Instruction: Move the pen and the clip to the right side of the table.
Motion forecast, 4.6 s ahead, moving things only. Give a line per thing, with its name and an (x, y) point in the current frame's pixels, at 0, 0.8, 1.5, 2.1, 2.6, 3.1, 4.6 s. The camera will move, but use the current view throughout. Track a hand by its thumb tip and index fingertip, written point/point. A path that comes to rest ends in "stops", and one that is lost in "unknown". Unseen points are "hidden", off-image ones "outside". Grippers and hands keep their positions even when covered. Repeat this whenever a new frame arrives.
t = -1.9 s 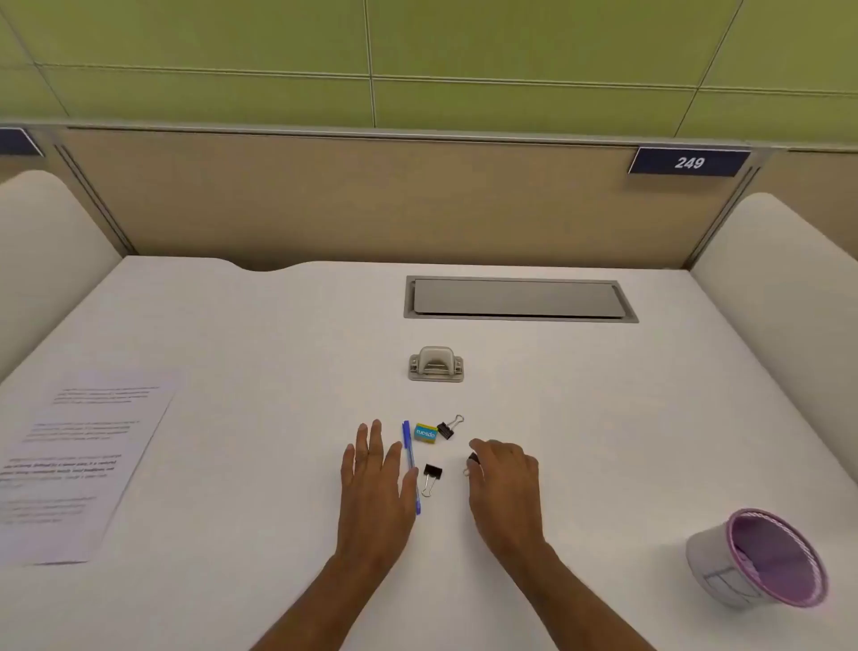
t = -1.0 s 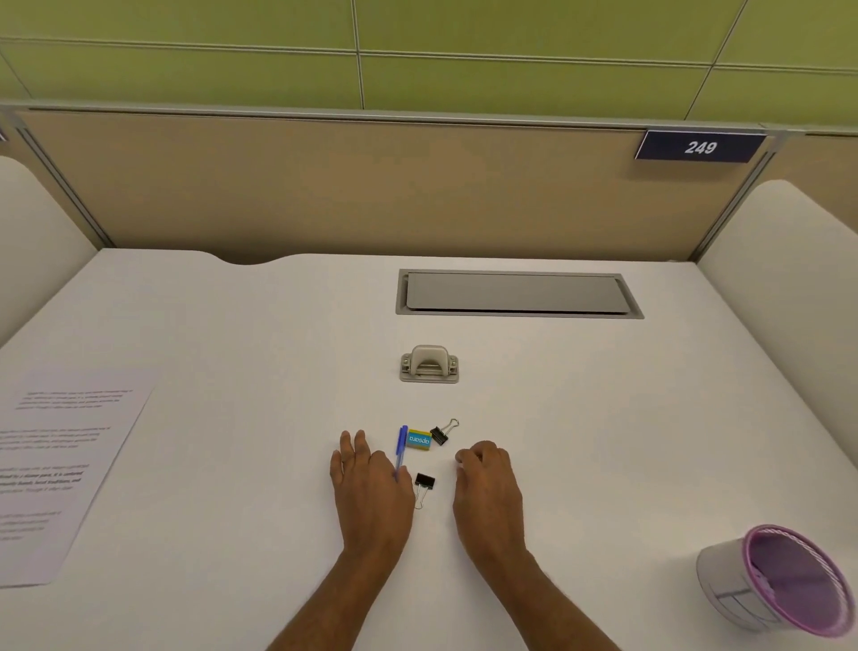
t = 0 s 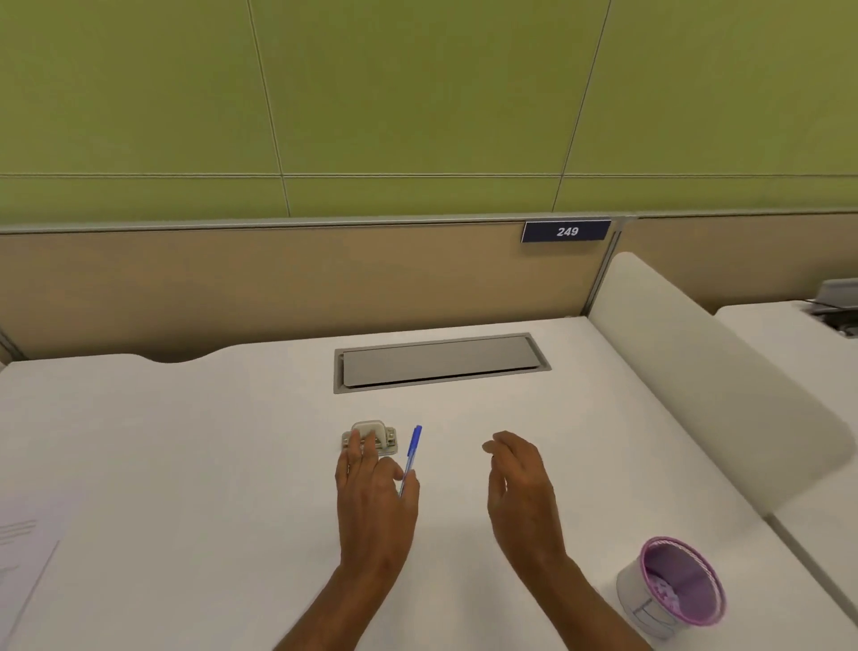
blue ballpoint pen: (409, 462) (539, 444) (560, 442) (567, 448) stops
black binder clip: (366, 564) (366, 564) (366, 564) (366, 564) (366, 564) (366, 564) (315, 552)
black binder clip: (378, 509) (378, 509) (378, 509) (378, 509) (378, 509) (378, 509) (389, 492)
left hand: (413, 477)/(405, 485) (547, 439)/(537, 446) (572, 434)/(549, 437) (521, 434)/(492, 416) (391, 516)/(357, 513) (384, 576)/(363, 576) (330, 550)/(319, 565)
right hand: (497, 476)/(486, 452) (599, 433)/(588, 426) (591, 439)/(584, 432) (600, 406)/(605, 386) (444, 466)/(443, 437) (387, 520)/(378, 499) (366, 543)/(353, 524)

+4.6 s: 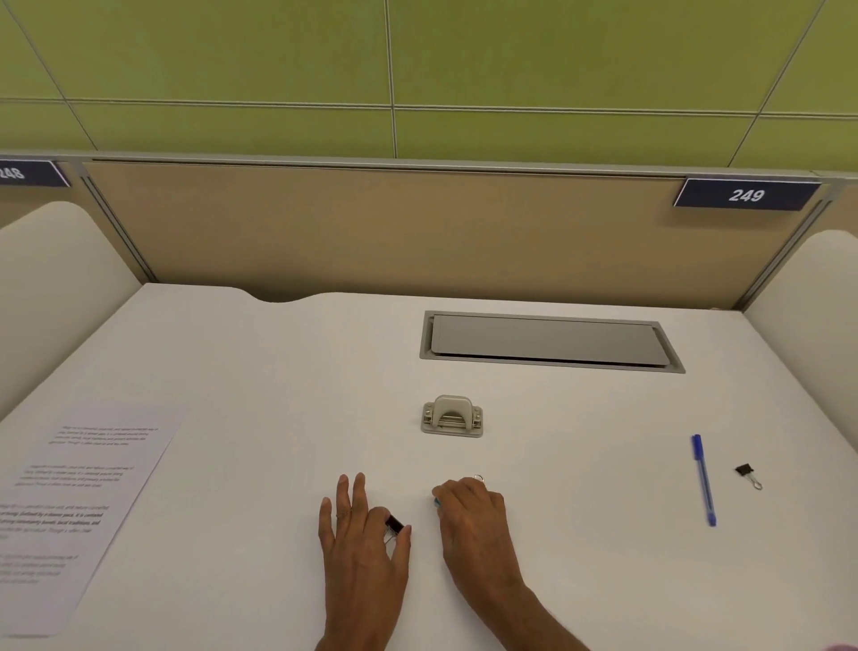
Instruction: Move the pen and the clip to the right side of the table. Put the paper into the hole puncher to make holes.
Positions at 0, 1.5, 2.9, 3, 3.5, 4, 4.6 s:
black binder clip: (394, 526) (758, 497) (757, 503) (757, 503) (757, 503) hidden hidden
black binder clip: (479, 479) hidden (793, 463) (793, 463) (793, 463) hidden hidden
blue and yellow eraser: (437, 502) (778, 452) (771, 459) (771, 459) (771, 459) hidden hidden
left hand: (411, 531)/(397, 541) (787, 499)/(761, 491) (640, 434)/(592, 369) (596, 434)/(551, 367) (352, 449)/(322, 380) (81, 516)/(87, 458) (85, 497)/(78, 455)
right hand: (448, 529)/(437, 506) (761, 460)/(759, 441) (674, 415)/(690, 369) (626, 419)/(647, 372) (403, 440)/(435, 382) (204, 492)/(240, 433) (118, 478)/(155, 439)

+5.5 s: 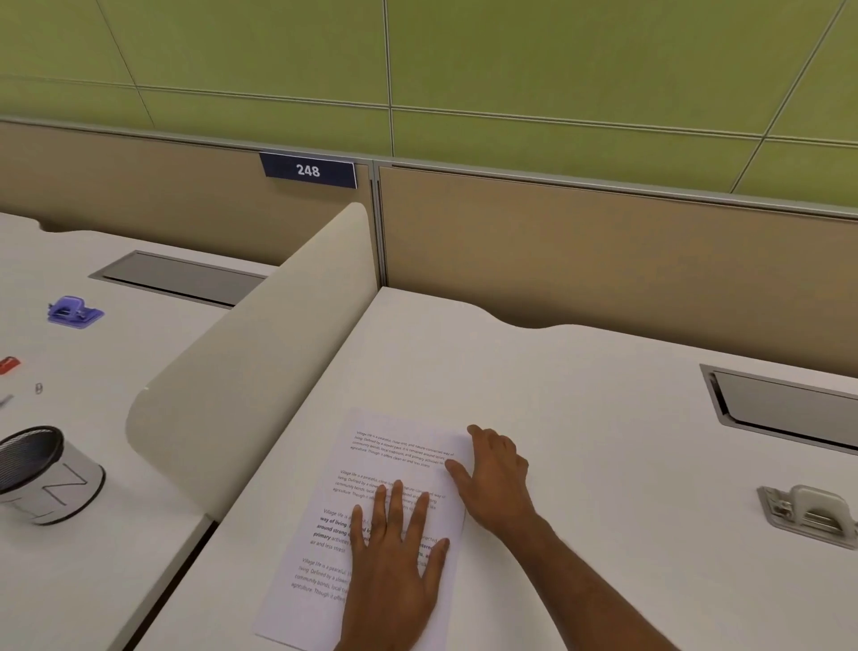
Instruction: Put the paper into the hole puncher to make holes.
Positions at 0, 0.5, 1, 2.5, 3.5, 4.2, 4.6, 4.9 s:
printed white paper sheets: (371, 530) (371, 530) (371, 530) (436, 529) (611, 580) outside (846, 639) (826, 648)
left hand: (443, 547)/(422, 509) (441, 535)/(422, 507) (438, 538)/(423, 500) (383, 483)/(359, 458) (583, 515)/(595, 504) outside outside/(830, 623) (808, 650)/(778, 612)
right hand: (451, 455)/(471, 427) (437, 449)/(459, 426) (440, 453)/(461, 432) (490, 542)/(480, 528) (720, 616)/(698, 590) outside outside outside

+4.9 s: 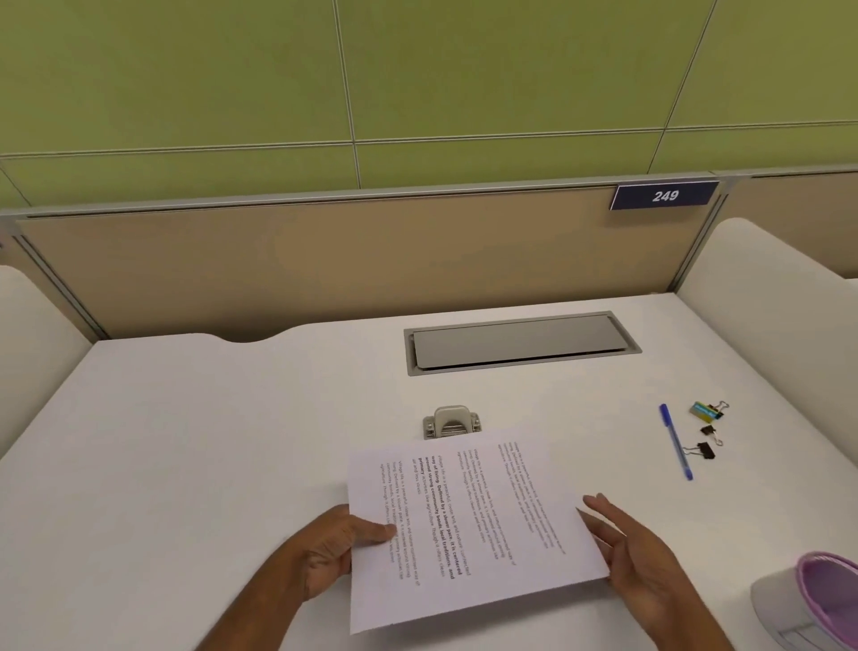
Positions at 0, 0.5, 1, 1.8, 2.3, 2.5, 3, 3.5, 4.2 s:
printed white paper sheets: (469, 521) (466, 524) (467, 519) (462, 511) (461, 506) (457, 505) (458, 500) (461, 500) (449, 500)
left hand: (398, 539)/(400, 516) (403, 533)/(407, 517) (403, 522)/(402, 510) (388, 504)/(393, 506) (390, 495)/(395, 497) (388, 495)/(392, 497) (387, 489)/(390, 492) (391, 488)/(395, 491) (383, 456)/(382, 435)
right hand: (592, 507)/(581, 504) (546, 482)/(548, 493) (545, 477)/(544, 485) (541, 473)/(542, 481) (542, 467)/(544, 478) (537, 466)/(542, 478) (534, 460)/(542, 461) (540, 446)/(540, 443) (461, 383)/(466, 375)

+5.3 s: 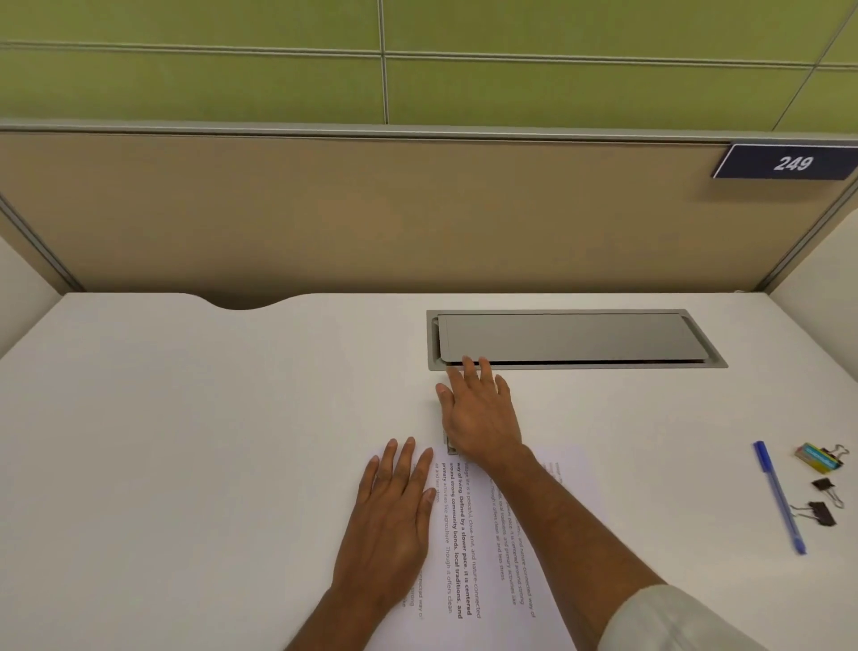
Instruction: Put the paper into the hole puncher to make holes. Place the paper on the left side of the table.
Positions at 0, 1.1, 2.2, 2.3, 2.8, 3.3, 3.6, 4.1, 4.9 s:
printed white paper sheets: (476, 550) (476, 550) (476, 550) (476, 550) (472, 543) (474, 540) (475, 544) (476, 557) (451, 620)
left hand: (431, 491)/(426, 441) (430, 495)/(424, 445) (437, 478)/(411, 424) (442, 486)/(416, 423) (451, 492)/(427, 440) (406, 455)/(381, 441) (388, 532)/(381, 527) (390, 570)/(398, 559) outside/(348, 645)
right hand: (443, 386)/(453, 363) (436, 389)/(461, 357) (433, 382)/(453, 353) (434, 381)/(452, 353) (435, 376)/(453, 353) (435, 376)/(455, 353) (437, 376)/(455, 354) (438, 375)/(455, 355) outside

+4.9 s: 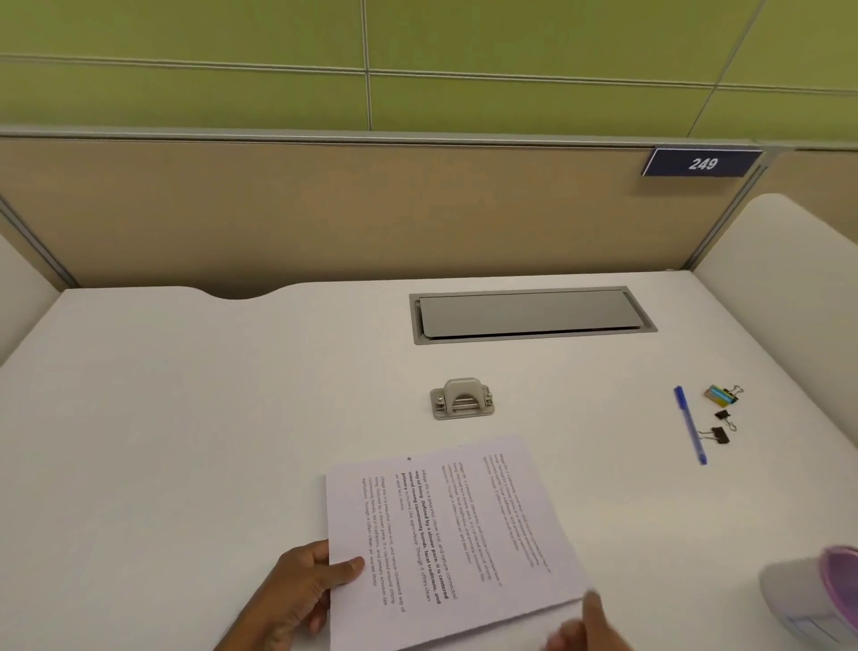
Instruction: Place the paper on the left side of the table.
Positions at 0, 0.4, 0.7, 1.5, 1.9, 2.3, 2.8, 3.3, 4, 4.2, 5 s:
printed white paper sheets: (445, 537) (425, 599) (412, 620) (367, 600) (364, 569) (364, 575) (366, 579) (367, 599) (372, 594) (382, 588) (394, 563)
left hand: (362, 566)/(365, 559) outside/(341, 645) outside (298, 575)/(297, 533) (294, 544)/(293, 512) (297, 544)/(294, 516) (298, 545)/(294, 521) (300, 543)/(298, 520) (303, 547)/(303, 524) (311, 536)/(310, 512) (328, 518)/(323, 492)
right hand: (591, 592)/(564, 637) (482, 650)/(468, 646) outside/(477, 631) (454, 595)/(435, 567) (479, 575)/(478, 541) (492, 588)/(487, 592) (491, 600)/(491, 629) (463, 618)/(469, 612) (471, 639)/(473, 596) (482, 636)/(485, 593) (480, 594)/(484, 560)

